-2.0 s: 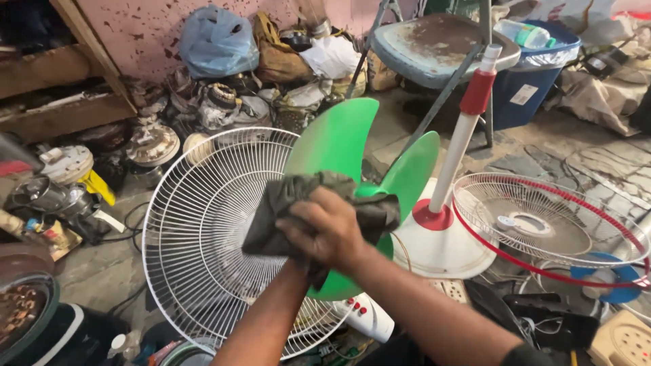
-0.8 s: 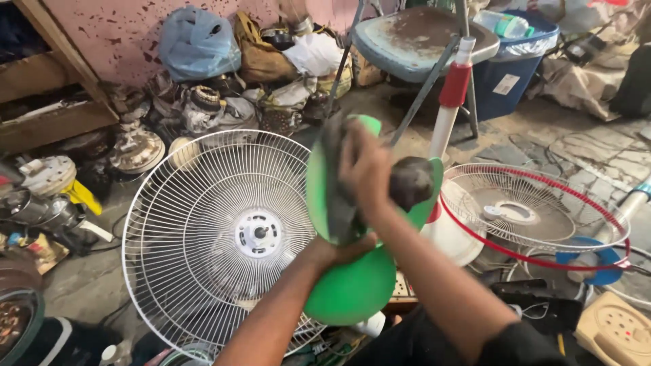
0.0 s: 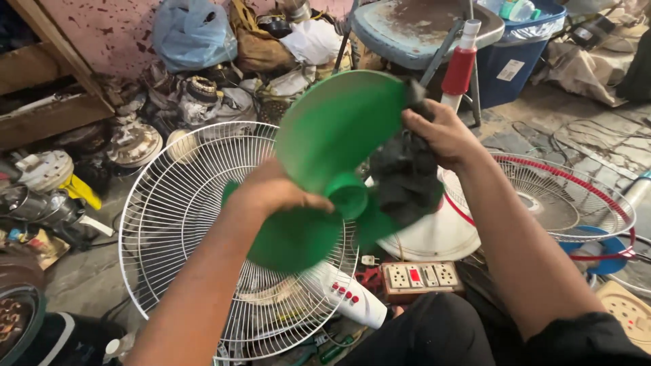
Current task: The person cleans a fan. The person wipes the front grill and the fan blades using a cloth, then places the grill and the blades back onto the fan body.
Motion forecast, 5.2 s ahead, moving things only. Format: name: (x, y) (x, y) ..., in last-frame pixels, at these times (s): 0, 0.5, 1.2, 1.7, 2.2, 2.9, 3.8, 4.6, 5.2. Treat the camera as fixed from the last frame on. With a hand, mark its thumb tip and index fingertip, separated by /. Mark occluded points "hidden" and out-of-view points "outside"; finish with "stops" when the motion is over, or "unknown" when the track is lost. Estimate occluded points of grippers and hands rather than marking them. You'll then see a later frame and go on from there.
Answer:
green three-blade fan propeller: (344, 195) (348, 154) (332, 173) (327, 187) (320, 207) (317, 224) (328, 230) (306, 226) (339, 212)
dark cleaning cloth: (405, 173) (411, 174) (445, 220) (426, 223) (388, 163) (349, 190) (389, 168) (381, 189) (289, 227)
left hand: (316, 204)/(308, 160) (322, 221)/(297, 190) (326, 180)/(331, 174) (324, 198)/(324, 192) (317, 222)/(316, 208) (311, 236)/(314, 225) (327, 246)/(324, 230) (307, 241)/(310, 225) (338, 228)/(324, 204)
right hand: (404, 114)/(398, 114) (454, 120)/(432, 117) (417, 179)/(392, 183) (432, 164)/(414, 165) (369, 147)/(380, 121) (344, 178)/(337, 162) (410, 122)/(403, 114) (369, 142)/(373, 127) (277, 199)/(268, 177)

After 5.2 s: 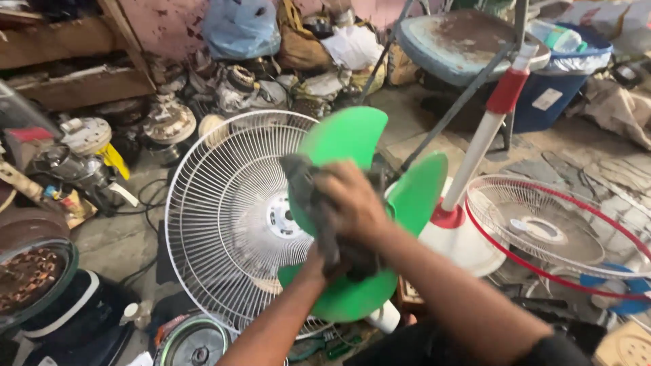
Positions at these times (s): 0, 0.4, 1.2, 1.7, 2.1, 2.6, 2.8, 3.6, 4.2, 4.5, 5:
green three-blade fan propeller: (371, 211) (371, 209) (372, 214) (351, 200) (421, 164) (409, 132) (415, 142) (387, 239) (391, 243) (382, 238) (374, 241)
dark cleaning cloth: (331, 219) (308, 246) (305, 251) (331, 179) (503, 253) (509, 220) (485, 230) (440, 202) (431, 189) (480, 132) (446, 173)
left hand: (368, 227)/(357, 202) (316, 210)/(322, 197) (355, 215)/(349, 198) (351, 190)/(343, 174) (387, 170)/(385, 149) (476, 261)/(465, 192) (386, 206)/(350, 159) (371, 251)/(358, 238) (379, 252)/(370, 236) (371, 250)/(362, 234) (360, 252)/(356, 238)
right hand: (321, 190)/(317, 167) (317, 202)/(300, 190) (307, 220)/(283, 202) (334, 125)/(362, 99) (488, 220)/(482, 197) (525, 188)/(529, 170) (513, 190)/(499, 177) (443, 168)/(439, 152) (438, 161)/(451, 131) (527, 108)/(537, 109) (419, 136)/(432, 108)

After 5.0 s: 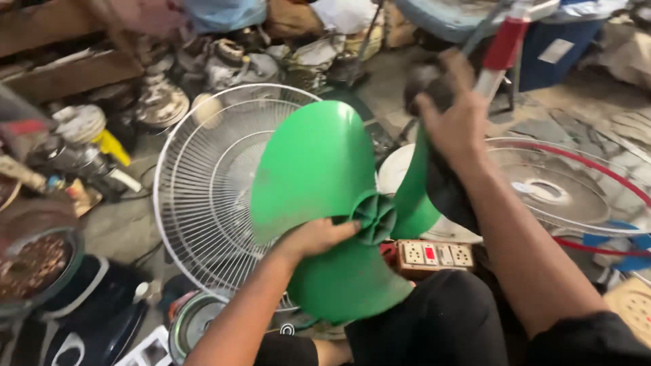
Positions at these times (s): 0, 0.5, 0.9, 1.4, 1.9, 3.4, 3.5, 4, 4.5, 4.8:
green three-blade fan propeller: (370, 217) (354, 221) (353, 200) (355, 169) (314, 112) (382, 132) (374, 138) (337, 133) (355, 138) (360, 150)
dark cleaning cloth: (439, 142) (328, 131) (331, 145) (321, 122) (443, 160) (460, 174) (461, 174) (496, 120) (405, 172) (414, 174)
left hand: (355, 228)/(353, 215) (358, 201)/(351, 180) (359, 198)/(349, 174) (364, 159)/(352, 146) (289, 120)/(291, 112) (349, 149)/(357, 156) (345, 153)/(355, 154) (309, 153)/(318, 146) (322, 156)/(328, 152) (327, 165)/(332, 161)
right hand: (410, 105)/(422, 73) (285, 202)/(283, 188) (292, 187)/(293, 175) (345, 155)/(358, 138) (447, 157)/(467, 145) (422, 144)/(422, 141) (433, 140)/(433, 138) (510, 106)/(510, 92) (394, 165)/(387, 149) (413, 162)/(408, 149)

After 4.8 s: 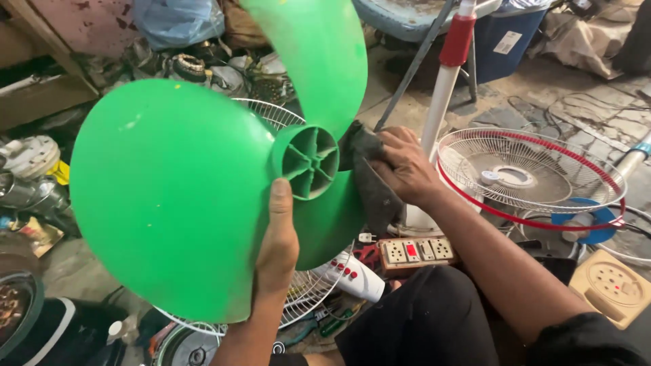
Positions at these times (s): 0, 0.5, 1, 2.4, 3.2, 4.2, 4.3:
green three-blade fan propeller: (308, 163) (273, 157) (263, 153) (273, 156) (271, 141) (286, 147) (278, 151)
dark cleaning cloth: (371, 178) (381, 164) (362, 145) (396, 152) (386, 188) (366, 202) (365, 213)
left hand: (275, 182)/(282, 176) (239, 180)/(254, 167) (239, 180)/(260, 164) (239, 178)/(246, 163) (243, 168)/(250, 156) (258, 187)/(287, 191) (247, 188)/(276, 181)
right hand: (369, 166)/(362, 153) (386, 143)/(382, 133) (353, 140)/(372, 116) (367, 118)/(377, 127) (332, 178)/(340, 177) (304, 199)/(302, 192) (318, 234)/(306, 225)

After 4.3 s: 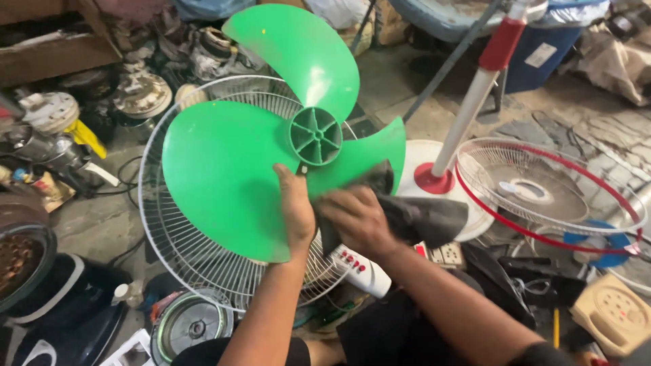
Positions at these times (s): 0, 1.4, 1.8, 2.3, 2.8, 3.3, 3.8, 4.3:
green three-blade fan propeller: (315, 135) (372, 184) (367, 174) (367, 150) (374, 168) (397, 168) (438, 187) (427, 209)
dark cleaning cloth: (392, 208) (425, 184) (431, 208) hidden hidden hidden hidden hidden
white fan body with rear grill: (259, 191) (259, 191) (259, 191) (299, 181) (327, 188) (327, 194) (336, 195) (336, 184)
left hand: (281, 169)/(308, 166) (361, 187)/(404, 206) (346, 247)/(376, 257) (225, 208)/(234, 204) (288, 188)/(292, 192) (288, 186)/(292, 193) (278, 145)/(281, 153) (287, 134)/(281, 142)
right hand: (341, 224)/(331, 213) (384, 200)/(378, 157) (366, 195)/(365, 155) (381, 169)/(380, 149) (391, 182)/(396, 157) (406, 183)/(414, 158) (433, 213)/(445, 180) (417, 232)/(428, 197)

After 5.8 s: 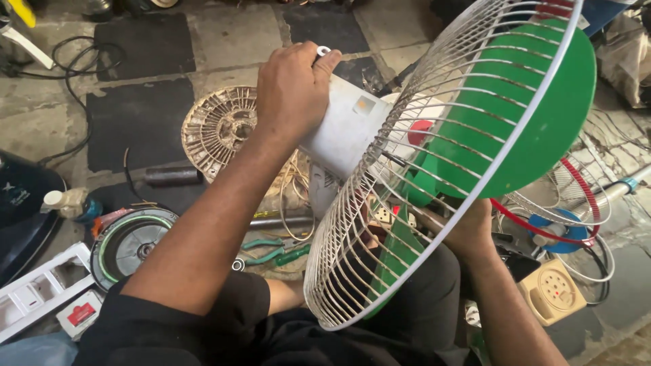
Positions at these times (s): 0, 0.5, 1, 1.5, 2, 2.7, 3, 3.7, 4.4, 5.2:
green three-blade fan propeller: (432, 175) (427, 164) (400, 150) (287, 136) (241, 143) (261, 148) (257, 150) (273, 133) (275, 138) (239, 135)
white fan body with rear grill: (378, 142) (394, 145) (359, 129) (242, 107) (200, 128) (225, 133) (214, 135) (241, 118) (242, 124) (206, 122)
white blade lock cap: hidden hidden hidden hidden hidden hidden (475, 146) (260, 130) (247, 138) (251, 135)
left hand: (335, 53)/(314, 71) (354, 53)/(332, 65) (327, 47)/(310, 62) (245, 62)/(256, 72) (256, 98)/(268, 104) (169, 147)/(182, 147) (169, 157)/(182, 156) (189, 156)/(200, 155) (186, 155)/(195, 151) (157, 213)/(129, 182)
right hand: (415, 210)/(436, 178) (426, 191)/(431, 165) (384, 188)/(419, 132) (329, 198)/(355, 148) (549, 208)/(553, 201) (469, 158)/(478, 141) (458, 152)/(469, 136) (257, 144)/(263, 111) (250, 155)/(246, 120) (258, 154)/(250, 121)

